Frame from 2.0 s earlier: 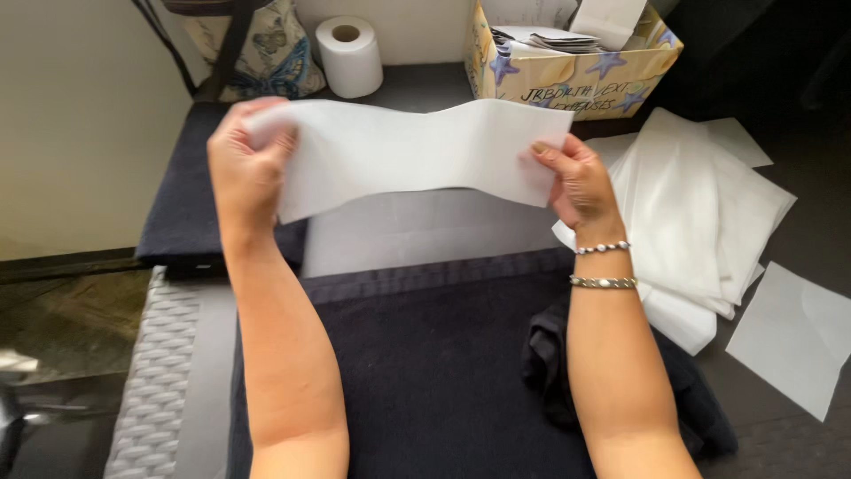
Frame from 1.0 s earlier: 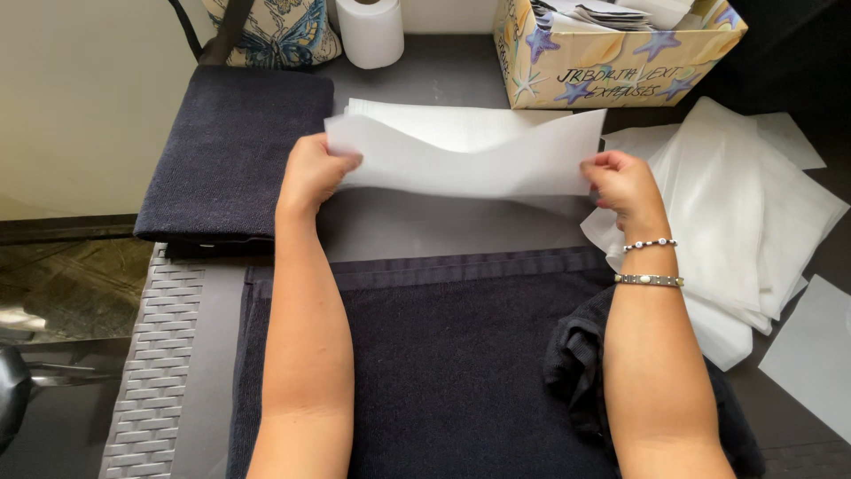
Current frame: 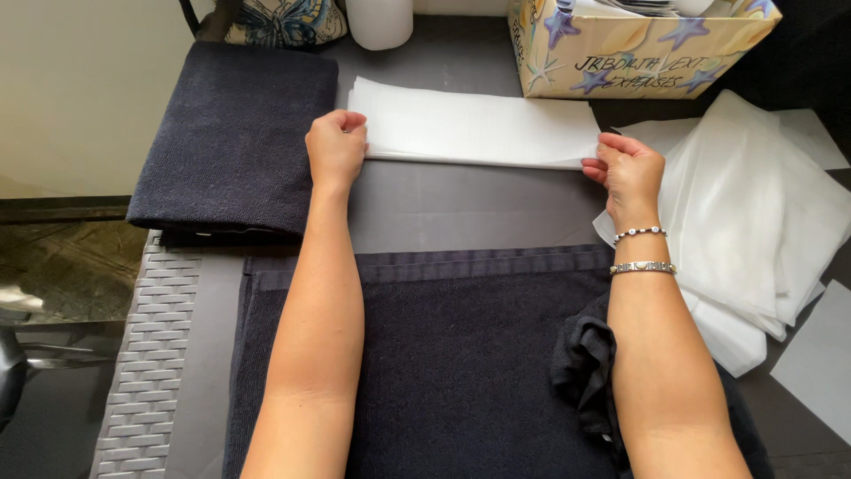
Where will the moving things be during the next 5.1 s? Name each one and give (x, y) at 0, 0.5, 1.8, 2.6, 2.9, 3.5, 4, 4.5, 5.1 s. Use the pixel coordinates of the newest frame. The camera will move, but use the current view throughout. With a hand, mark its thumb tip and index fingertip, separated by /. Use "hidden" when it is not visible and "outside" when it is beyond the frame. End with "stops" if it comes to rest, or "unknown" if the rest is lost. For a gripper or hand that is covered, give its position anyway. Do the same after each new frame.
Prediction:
left hand: (359, 132)/(362, 120) (360, 127)/(361, 127) (349, 112)/(353, 120) (349, 131)/(337, 111) (343, 133)/(341, 113) (336, 136)/(333, 115) (338, 143)/(349, 122) (345, 144)/(355, 134) (345, 130)/(354, 131)
right hand: (601, 146)/(604, 138) (600, 145)/(601, 140) (617, 167)/(618, 141) stops

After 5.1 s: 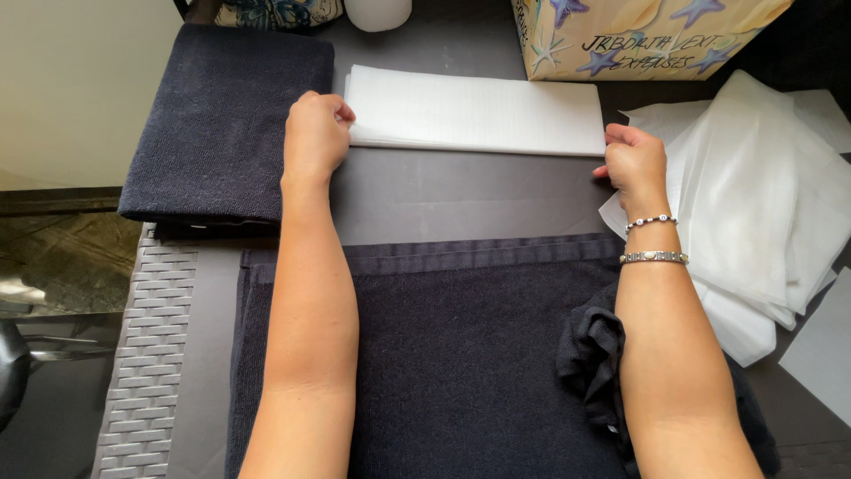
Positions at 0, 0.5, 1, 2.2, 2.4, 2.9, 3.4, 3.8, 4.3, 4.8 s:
white rectangular sheet: hidden hidden (782, 201) (755, 190) (750, 188) (745, 190) (758, 191) outside (565, 355) (529, 324)
small dark cloth: (593, 359) (593, 359) (593, 359) (593, 359) (593, 359) (593, 359) (593, 359) (593, 359) (593, 359) (699, 343)
left hand: (338, 120)/(348, 121) (343, 132)/(352, 105) (377, 128)/(360, 102) (427, 114)/(417, 89) (446, 105)/(440, 76) (428, 92)/(419, 63) (428, 112)/(418, 80) (420, 106)/(406, 74) (480, 164)/(483, 117) (439, 336)/(403, 300)
right hand: (618, 159)/(612, 128) (611, 147)/(614, 120) (801, 219)/(797, 204) (706, 247)/(713, 243) (704, 256)/(707, 246) (708, 246)/(706, 246) (740, 234)/(745, 226) outside (458, 351)/(464, 357) (625, 364)/(670, 312)

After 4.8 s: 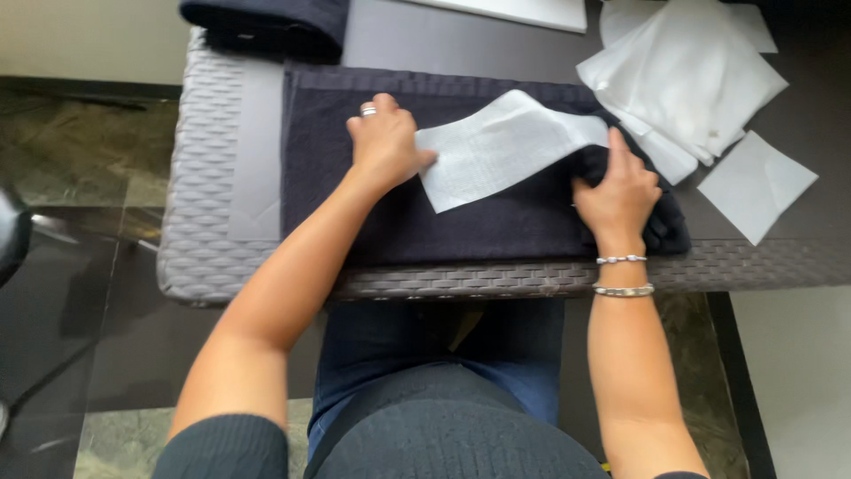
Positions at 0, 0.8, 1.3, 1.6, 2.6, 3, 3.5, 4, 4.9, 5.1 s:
white rectangular sheet: (508, 146) (434, 173) (424, 167) (438, 162) (419, 167) (424, 163) (424, 169) (438, 159) (419, 164) (424, 167)
small dark cloth: (638, 202) (417, 162) (526, 172) (382, 182) (536, 172) (507, 174) (468, 172) (404, 192) (520, 187) (478, 221)
left hand: (433, 159)/(403, 128) (361, 194)/(347, 143) (373, 206)/(319, 136) (370, 211)/(321, 140) (372, 209)/(321, 136) (373, 207)/(320, 136) (373, 211)/(327, 143) (372, 211)/(311, 138) (374, 206)/(320, 132) (375, 210)/(322, 137)
right hand: (580, 180)/(616, 129) (403, 196)/(410, 138) (513, 158)/(513, 127) (394, 184)/(367, 130) (525, 149)/(534, 122) (496, 152)/(502, 128) (462, 143)/(452, 121) (384, 174)/(365, 138) (513, 171)/(512, 133) (463, 216)/(454, 172)

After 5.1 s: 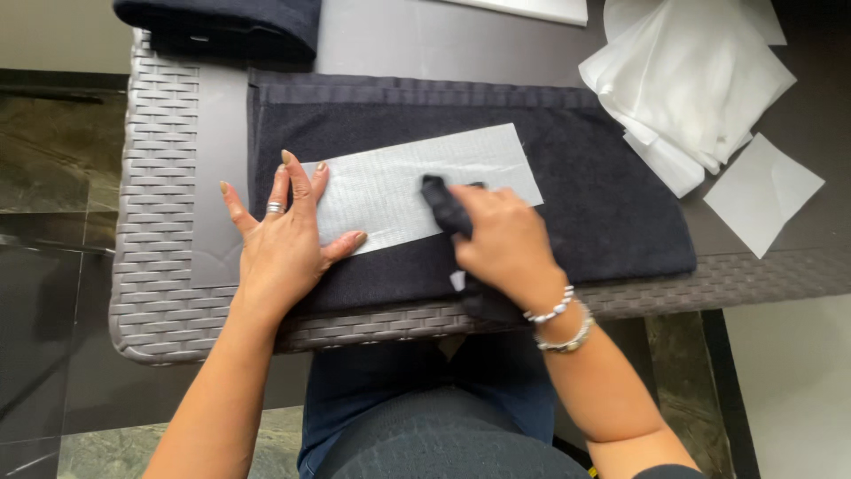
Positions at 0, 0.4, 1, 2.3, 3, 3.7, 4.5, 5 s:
white rectangular sheet: (419, 188) (416, 186) (391, 187) (394, 188) (426, 177) stops
small dark cloth: (479, 246) (527, 187) (440, 205) (448, 193) (271, 213) (447, 217) (297, 210) (399, 223)
left hand: (365, 238)/(302, 158) (361, 232)/(311, 155) (559, 229)/(496, 138) (516, 219)/(503, 136) (304, 178)/(282, 140) (471, 124)/(425, 66) (354, 193)/(315, 116) (473, 222)/(466, 152)
right hand: (462, 241)/(452, 192) (499, 166)/(524, 132) (477, 117)/(483, 142) (487, 135)/(477, 132) (478, 143)/(480, 144) (476, 134)/(484, 148) (480, 139)/(479, 142) (485, 138)/(482, 139)

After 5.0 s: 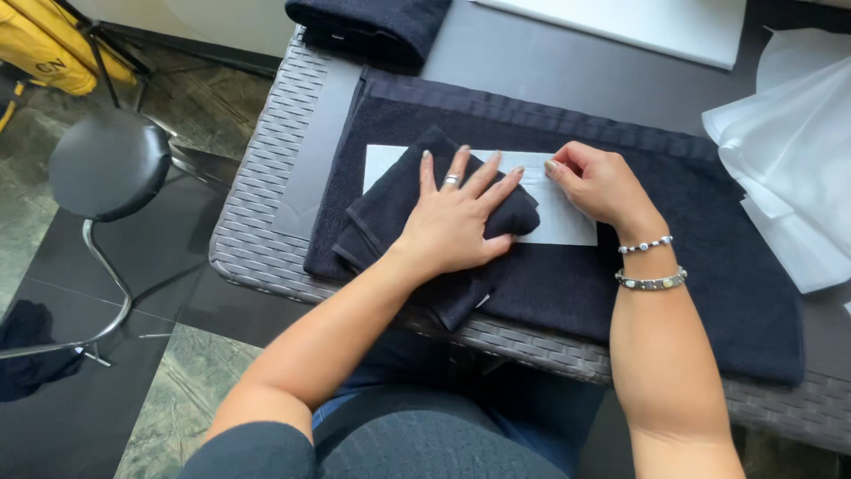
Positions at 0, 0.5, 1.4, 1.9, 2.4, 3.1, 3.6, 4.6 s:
white rectangular sheet: (481, 194) (485, 193) (494, 184) (474, 181) (493, 182) (465, 155) (501, 212) (562, 215)
small dark cloth: (436, 226) (367, 172) (354, 121) (648, 149) (508, 162) (725, 218) (730, 217) (723, 206)
left hand: (508, 245)/(520, 176) (385, 120)/(353, 119) (366, 105)/(372, 75) (392, 162)/(408, 126) (417, 175)/(412, 135) (386, 128)/(380, 118) (649, 184)/(684, 118) (475, 294)/(477, 250)
right hand: (553, 168)/(552, 169) (548, 169)/(550, 166) (556, 117)/(562, 96) (573, 125)/(616, 121) (475, 190)/(465, 158) (656, 206)/(689, 181) (695, 205)/(697, 170) (727, 230)/(716, 187)

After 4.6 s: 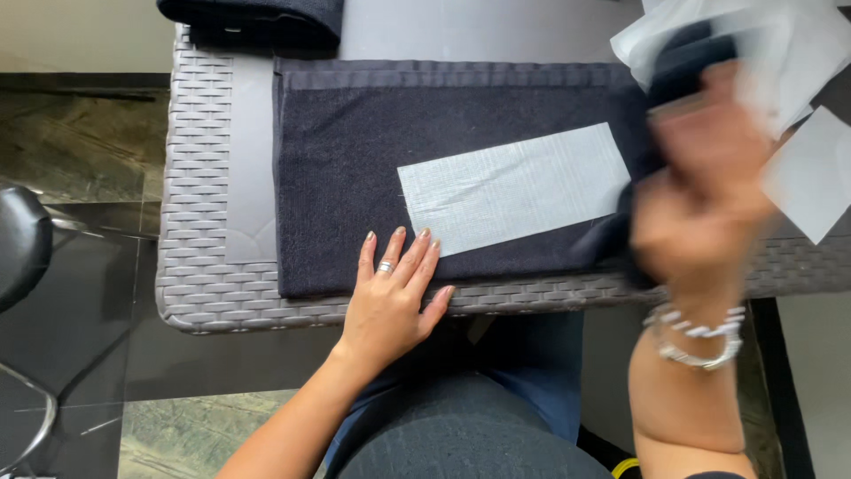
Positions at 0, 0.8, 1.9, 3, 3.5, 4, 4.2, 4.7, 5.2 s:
white rectangular sheet: (513, 188) (514, 183) (516, 200) (535, 197) (533, 194) (535, 201) (537, 201) (539, 203) (527, 203)
small dark cloth: (665, 146) (451, 201) (554, 243) (690, 233) (637, 206) (679, 221) (638, 248) (713, 270) (619, 195)
left hand: (451, 289)/(441, 245) (420, 287)/(428, 262) (428, 286)/(425, 268) (459, 285)/(448, 237) (461, 284)/(451, 233) (459, 287)/(449, 242) (457, 284)/(448, 241) (457, 286)/(449, 241) (459, 297)/(458, 254)
right hand: (671, 167)/(656, 131) (440, 209)/(408, 201) (545, 255)/(516, 232) (681, 222)/(643, 192) (612, 199)/(577, 169) (665, 205)/(638, 175) (616, 249)/(584, 218) (691, 256)/(663, 222) (586, 175)/(558, 158)

